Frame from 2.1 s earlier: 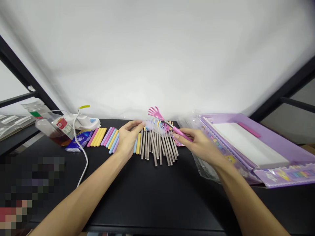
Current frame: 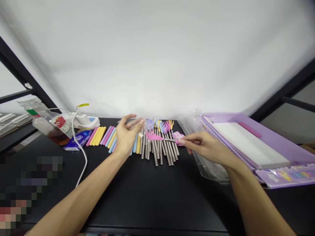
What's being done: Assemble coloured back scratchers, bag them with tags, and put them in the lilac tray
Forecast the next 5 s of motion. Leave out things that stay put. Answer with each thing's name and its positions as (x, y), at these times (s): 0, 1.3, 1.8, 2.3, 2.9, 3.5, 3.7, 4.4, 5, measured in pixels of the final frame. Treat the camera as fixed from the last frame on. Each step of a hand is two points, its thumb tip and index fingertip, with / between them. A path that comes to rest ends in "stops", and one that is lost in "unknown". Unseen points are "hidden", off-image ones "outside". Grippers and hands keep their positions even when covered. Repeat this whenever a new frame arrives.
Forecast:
pink back scratcher: (170, 140) (171, 133) (163, 132) (154, 134) (151, 126) (145, 124) (148, 127) (150, 129) (157, 131)
clear plastic sleeve bag: (138, 127) (142, 126) (147, 124) (136, 121) (147, 120) (144, 124) (147, 126) (149, 129) (154, 126)
left hand: (146, 121)/(137, 117) (155, 127)/(150, 119) (159, 132)/(151, 116) (145, 121)/(140, 115) (165, 139)/(161, 124) (155, 130)/(147, 117) (160, 134)/(152, 121) (163, 137)/(155, 126) (166, 144)/(163, 122)
right hand: (179, 141)/(189, 153) (178, 136)/(175, 138) (173, 136)/(178, 136) (173, 155)/(165, 141) (164, 155)/(170, 146) (171, 153)/(168, 136) (169, 157)/(168, 154) (167, 152)/(166, 153) (166, 150)/(175, 150)

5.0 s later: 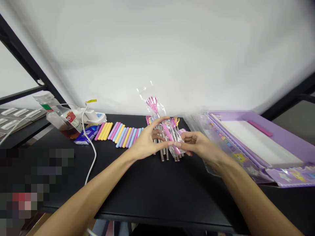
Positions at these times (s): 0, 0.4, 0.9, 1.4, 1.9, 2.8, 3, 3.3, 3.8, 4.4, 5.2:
pink back scratcher: (164, 127) (168, 150) (173, 171) (173, 173) (172, 175) (171, 178) (171, 178) (171, 178) (171, 178) (166, 178) (164, 178)
clear plastic sleeve bag: (161, 121) (170, 149) (176, 172) (176, 174) (175, 175) (174, 177) (174, 177) (174, 176) (174, 177) (168, 178) (166, 178)
small pink printed tag: hidden hidden (183, 133) (186, 132) (171, 125) (172, 123) (171, 125) (174, 130) (174, 126) (173, 129) (173, 130)
left hand: (173, 140)/(170, 118) (159, 125)/(153, 118) (169, 141)/(164, 116) (170, 144)/(165, 115) (172, 147)/(165, 113) (174, 149)/(164, 118) unknown
right hand: (173, 145)/(182, 145) (180, 158)/(188, 159) (183, 138)/(186, 133) (186, 138)/(186, 132) (179, 126)/(177, 126) (178, 120)/(177, 121) (176, 124)/(177, 125) (177, 128)/(181, 125) (180, 125)/(179, 126) (176, 128)/(175, 126) (174, 128)/(179, 125)

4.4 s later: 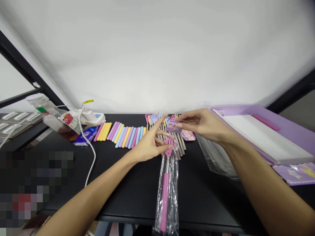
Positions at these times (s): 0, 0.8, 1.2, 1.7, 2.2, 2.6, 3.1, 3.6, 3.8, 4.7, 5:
pink back scratcher: (166, 180) (165, 180) (165, 178) (182, 150) (264, 118) (246, 134) hidden hidden hidden (246, 134) (246, 134)
clear plastic sleeve bag: (168, 180) (166, 179) (167, 178) (186, 152) (266, 118) (247, 134) hidden hidden hidden (245, 134) (245, 134)
small pink printed tag: (173, 127) (173, 128) (171, 128) (154, 111) (223, 80) (219, 108) (226, 111) stops
clear plastic sleeve bag: hidden hidden hidden hidden hidden hidden (224, 139) (226, 135) (221, 126) (158, 125) (146, 117)
left hand: (175, 147)/(166, 114) (175, 147)/(165, 113) (174, 144)/(163, 112) (167, 121)/(146, 99) (221, 102)/(209, 91) (223, 137)/(222, 130) (205, 129)/(203, 131) (204, 129)/(203, 133) (199, 114)/(202, 120) (158, 121)/(158, 119) (156, 120)/(154, 119)
right hand: (176, 126)/(175, 124) (174, 126)/(179, 122) (175, 128)/(172, 126) (180, 136)/(188, 136) (257, 116)/(256, 111) (244, 132)/(242, 127) (219, 126)/(219, 124) (227, 122)/(220, 118) (214, 118)/(205, 113) (172, 132)/(175, 135) (172, 137)/(175, 135)

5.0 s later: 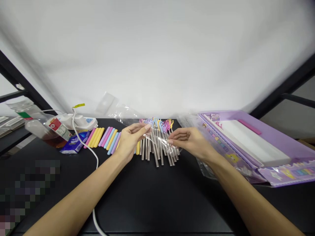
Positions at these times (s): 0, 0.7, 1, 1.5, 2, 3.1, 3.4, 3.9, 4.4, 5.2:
clear plastic sleeve bag: (140, 123) (144, 129) (141, 130) (152, 137) (212, 145) hidden hidden hidden hidden hidden
light blue handle grip: hidden hidden hidden hidden hidden hidden (127, 146) (128, 144) (129, 143) (151, 133)
telescopic metal rod with blue claw: hidden hidden hidden hidden hidden (168, 143) (166, 144) (167, 144) (165, 144) (187, 126)
left hand: (150, 126)/(148, 125) (152, 130)/(149, 128) (148, 128)/(144, 122) (156, 130)/(149, 124) (193, 138)/(195, 137) (140, 128)/(143, 128) (133, 136)/(135, 136) (133, 138)/(137, 129) (133, 138)/(136, 128) (159, 131)/(163, 125)
right hand: (166, 143)/(169, 141) (178, 141)/(180, 142) (169, 143)/(170, 142) (165, 143)/(173, 138) (228, 140)/(221, 136) (170, 140)/(170, 137) (168, 142)/(168, 137) (167, 140)/(168, 136) (164, 138)/(167, 131) (188, 119)/(188, 121)

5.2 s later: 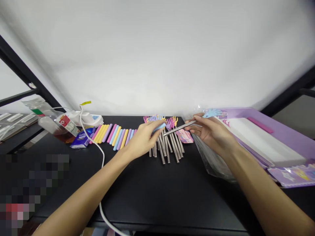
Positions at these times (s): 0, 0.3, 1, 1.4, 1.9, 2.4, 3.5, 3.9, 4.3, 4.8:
light blue handle grip: (156, 130) (154, 136) (159, 135) (155, 131) (157, 134) (155, 140) (129, 126) (120, 128) stops
telescopic metal rod with blue claw: (192, 123) (197, 123) (191, 128) (187, 123) (189, 130) (181, 136) (195, 118) (193, 118) (201, 118) (196, 122)
left hand: (163, 128)/(167, 122) (165, 135)/(172, 128) (168, 136)/(169, 133) (157, 133)/(159, 130) (160, 136)/(163, 132) (168, 140)/(169, 142) (153, 126)/(154, 124) (155, 123)/(156, 120) (154, 125)/(153, 123) (169, 122)/(174, 122)
right hand: (193, 116)/(193, 118) (205, 112)/(202, 120) (190, 120)/(185, 127) (191, 122)/(192, 120) (184, 130)/(189, 129) (176, 138)/(180, 134) (220, 106)/(219, 117) (234, 101)/(226, 110) (257, 99)/(252, 110) (274, 102)/(266, 114)

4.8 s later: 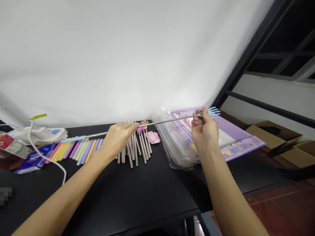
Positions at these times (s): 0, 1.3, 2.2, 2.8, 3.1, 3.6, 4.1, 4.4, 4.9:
light blue handle grip: (74, 139) (110, 138) (79, 145) (89, 138) (81, 141) (79, 131) (91, 138) (92, 136) (116, 140)
telescopic metal rod with blue claw: (155, 124) (146, 129) (150, 125) (175, 123) (169, 125) (172, 122) (161, 123) (154, 124) (159, 126)
left hand: (134, 127)/(139, 126) (130, 135)/(129, 136) (128, 133)/(128, 129) (121, 131)/(122, 132) (134, 133)/(129, 133) (121, 128)/(118, 129) (135, 132)/(133, 130) (136, 130)/(133, 131) (138, 135)/(137, 130)
right hand: (202, 103)/(200, 112) (150, 123)/(148, 127) (181, 105)/(179, 116) (225, 109)/(219, 114) (223, 109)/(217, 114) (232, 111)/(225, 116) (194, 104)/(189, 114) (177, 110)/(176, 120) (175, 111)/(172, 120)

